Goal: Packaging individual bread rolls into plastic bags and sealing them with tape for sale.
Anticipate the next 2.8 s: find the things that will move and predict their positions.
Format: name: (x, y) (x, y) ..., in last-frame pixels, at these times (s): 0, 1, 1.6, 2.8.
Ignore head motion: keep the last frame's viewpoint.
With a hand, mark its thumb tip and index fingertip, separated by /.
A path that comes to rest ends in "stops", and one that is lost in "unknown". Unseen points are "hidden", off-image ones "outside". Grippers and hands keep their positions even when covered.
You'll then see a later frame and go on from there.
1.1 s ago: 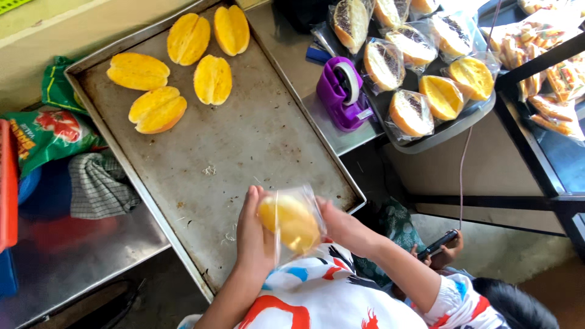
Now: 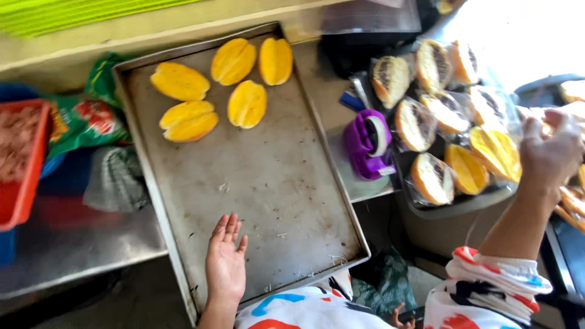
empty clear plastic bag: hidden outside (465, 100) (288, 272)
left hand: (222, 228)/(225, 216) (186, 265)/(187, 252) (194, 267)/(171, 250) (284, 274)/(282, 233)
right hand: (524, 116)/(533, 111) outside (402, 83)/(389, 101) (293, 271)/(277, 270)

